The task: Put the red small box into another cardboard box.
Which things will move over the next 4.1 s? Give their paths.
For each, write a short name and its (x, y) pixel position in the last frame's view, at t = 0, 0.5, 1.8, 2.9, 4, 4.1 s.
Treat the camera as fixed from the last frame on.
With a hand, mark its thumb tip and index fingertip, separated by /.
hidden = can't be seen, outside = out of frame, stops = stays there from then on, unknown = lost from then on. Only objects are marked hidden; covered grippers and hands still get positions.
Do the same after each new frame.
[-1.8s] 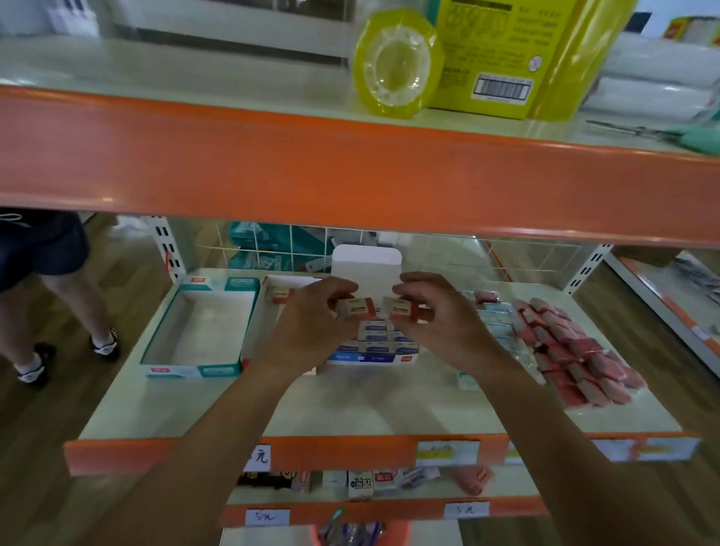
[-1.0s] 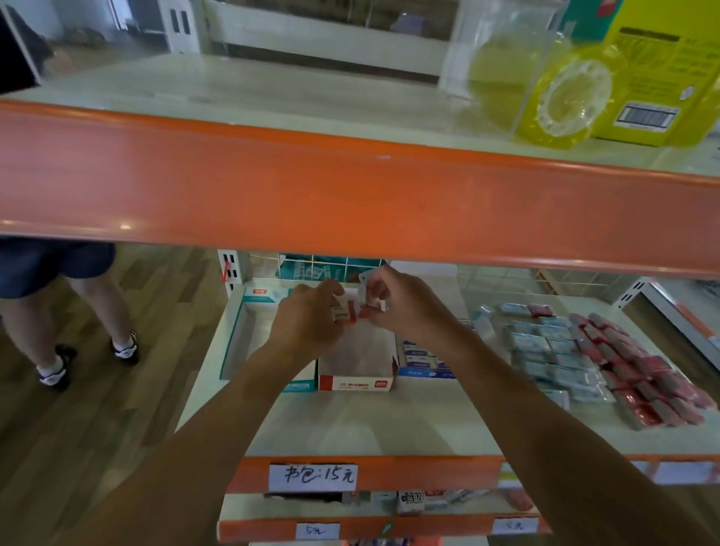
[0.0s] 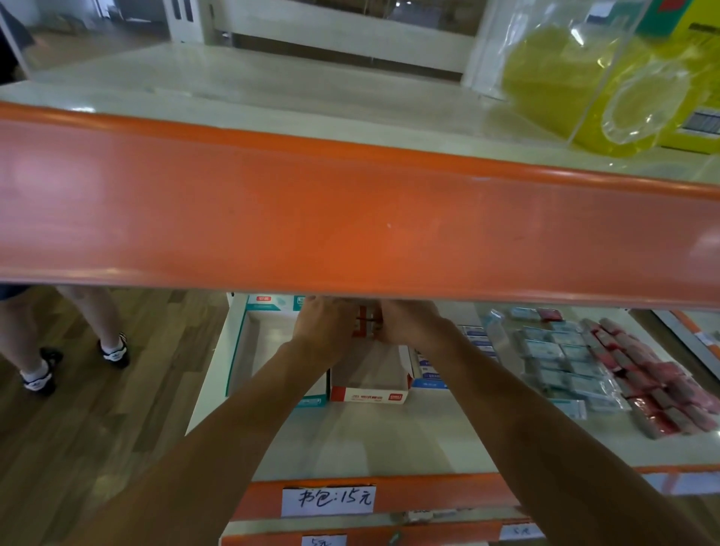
small red box: (359, 326) (360, 325) (343, 321) stops
small red box: hidden hidden hidden outside (658, 345) (649, 345)
left hand: (354, 310)/(361, 290) (351, 324)/(346, 316) (604, 350)/(591, 332) (687, 371)/(688, 369) (609, 347)/(596, 327) (603, 340)/(587, 326)
right hand: (376, 330)/(374, 328) (376, 324)/(379, 309) (612, 354)/(604, 322) (705, 396)/(701, 387) (628, 351)/(651, 347) (619, 343)/(646, 346)

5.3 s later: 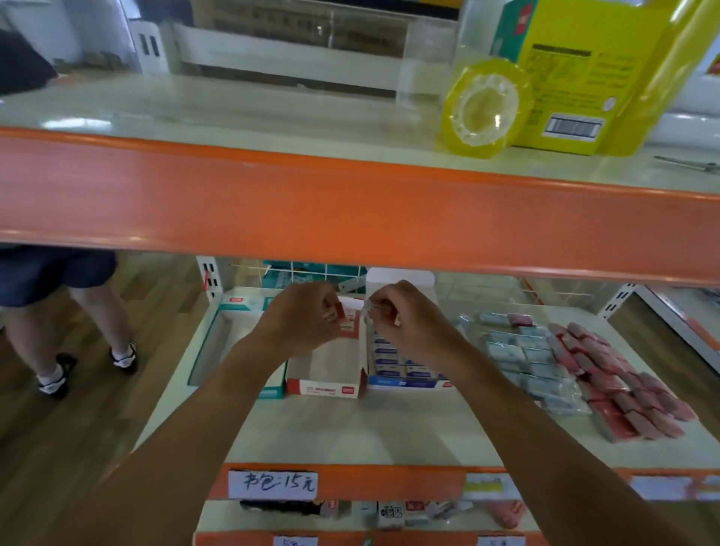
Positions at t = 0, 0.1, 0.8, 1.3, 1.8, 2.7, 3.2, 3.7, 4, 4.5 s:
small red box: (335, 313) (324, 317) (320, 332) (318, 338) (316, 337) stops
small red box: (370, 312) (358, 314) (334, 327) (334, 338) (337, 338) stops
small red box: hidden hidden hidden hidden hidden hidden hidden (681, 408) (673, 402) (693, 396)
left hand: (347, 327)/(339, 309) (334, 329)/(326, 313) (321, 332)/(322, 315) (312, 335)/(323, 315) (319, 336)/(323, 320) (450, 314)/(444, 292) (604, 373)/(595, 348) (673, 386)/(658, 376) (661, 372)/(662, 371) (677, 371)/(678, 364)
right hand: (372, 312)/(373, 304) (357, 314)/(360, 308) (333, 334)/(335, 320) (333, 333)/(335, 325) (340, 322)/(336, 309) (460, 334)/(462, 302) (627, 383)/(620, 354) (696, 420)/(675, 389) (680, 408)/(668, 394) (690, 404)/(693, 392)

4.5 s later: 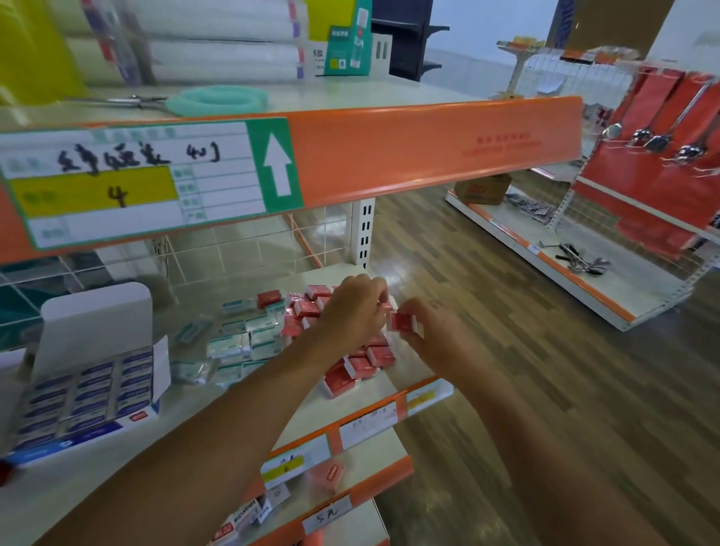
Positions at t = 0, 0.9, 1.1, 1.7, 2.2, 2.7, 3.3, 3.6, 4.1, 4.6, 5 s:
small red box: (384, 306) (181, 325) (120, 345) outside outside outside outside outside outside outside outside
small red box: (402, 322) (212, 315) (164, 326) (34, 354) outside outside outside outside outside outside outside
left hand: (380, 305)/(383, 298) (207, 338)/(200, 316) (150, 351)/(144, 330) (8, 383)/outside outside outside outside outside outside outside outside/(5, 370)
right hand: (400, 330)/(401, 318) (231, 327)/(221, 302) (191, 333)/(188, 315) (83, 367)/(55, 319) outside outside outside outside outside outside (48, 380)/(58, 346)

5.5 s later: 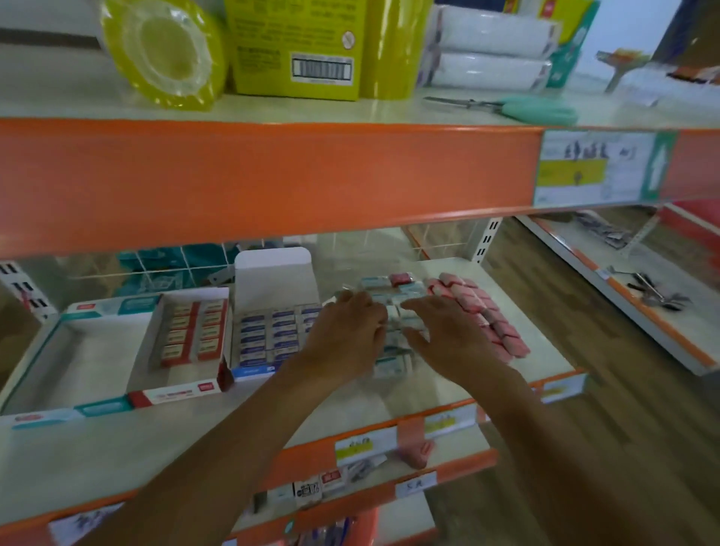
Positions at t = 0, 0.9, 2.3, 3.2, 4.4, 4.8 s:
small red box: hidden hidden (513, 321) (366, 304) (164, 352) (168, 361)
small red box: hidden (521, 337) (536, 336) (403, 298) (184, 337) (190, 340)
left hand: (384, 320)/(383, 317) (521, 336)/(512, 321) (517, 328)/(505, 303) (357, 315)/(364, 294) (187, 352)/(178, 320) (175, 349)/(180, 328)
right hand: (406, 327)/(404, 302) (520, 339)/(513, 324) (530, 345)/(523, 320) (400, 311)/(390, 276) (179, 335)/(180, 308) (191, 352)/(190, 328)

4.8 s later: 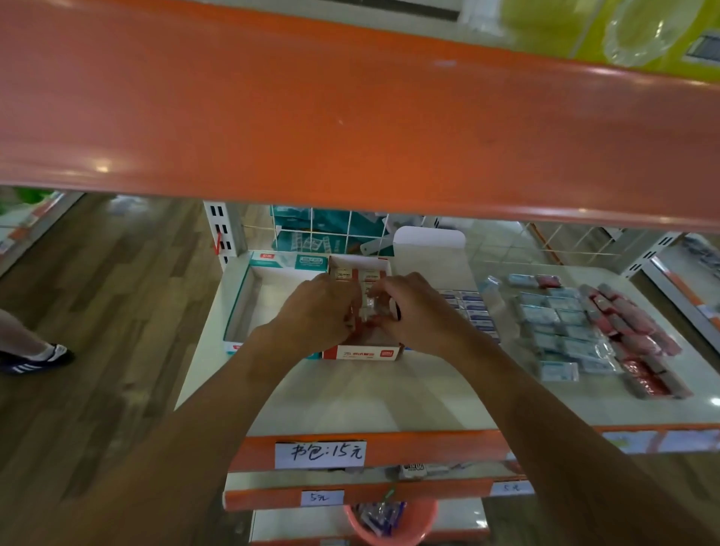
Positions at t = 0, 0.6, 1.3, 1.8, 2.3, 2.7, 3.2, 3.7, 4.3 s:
small red box: (377, 306) (374, 327) (376, 327) (380, 329) (385, 332) (385, 332) hidden hidden hidden
small red box: hidden hidden hidden hidden hidden hidden (676, 383) (690, 388) outside
left hand: (360, 312)/(361, 292) (351, 317)/(356, 302) (359, 320)/(357, 304) (434, 288)/(424, 280) (588, 327)/(575, 307) (694, 372)/(681, 349) (679, 379)/(677, 365) (686, 383)/(677, 348) (695, 363)/(690, 334)
right hand: (373, 317)/(371, 294) (368, 327)/(366, 315) (372, 329)/(372, 314) (438, 303)/(437, 270) (599, 343)/(594, 314) (703, 384)/(681, 353) (682, 392)/(678, 377) (690, 397)/(679, 375) (712, 359)/(718, 339)

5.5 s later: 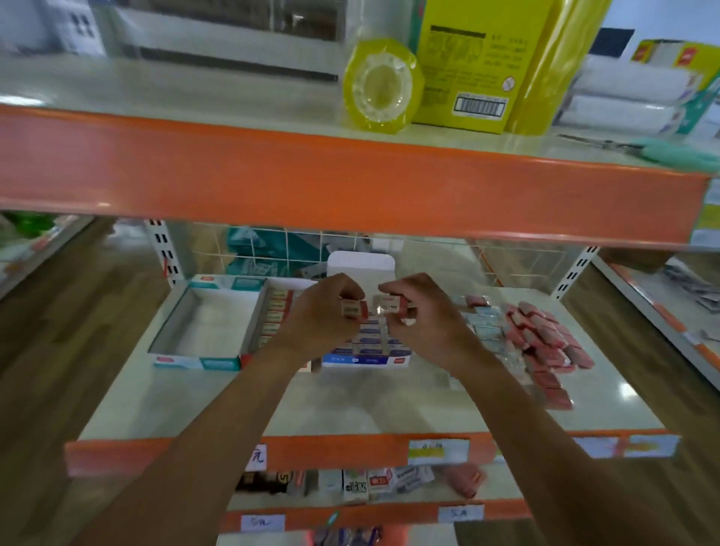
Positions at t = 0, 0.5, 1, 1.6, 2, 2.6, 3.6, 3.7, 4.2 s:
small red box: (353, 308) (279, 302) (259, 320) (262, 337) (257, 343) (265, 345) hidden hidden (268, 353)
small red box: (390, 304) (323, 308) (283, 304) (286, 334) (286, 342) (289, 340) hidden hidden (299, 354)
left hand: (358, 318)/(364, 299) (292, 307)/(303, 299) (281, 332)/(283, 315) (281, 344)/(288, 335) (275, 351)/(277, 347) (279, 343)/(283, 336) (306, 313)/(305, 302) (329, 304)/(327, 298) (454, 327)/(449, 321)
right hand: (389, 319)/(380, 286) (310, 316)/(311, 299) (282, 312)/(283, 295) (288, 340)/(290, 325) (288, 351)/(288, 335) (290, 348)/(285, 347) (312, 318)/(319, 295) (334, 314)/(342, 292) (465, 331)/(467, 311)

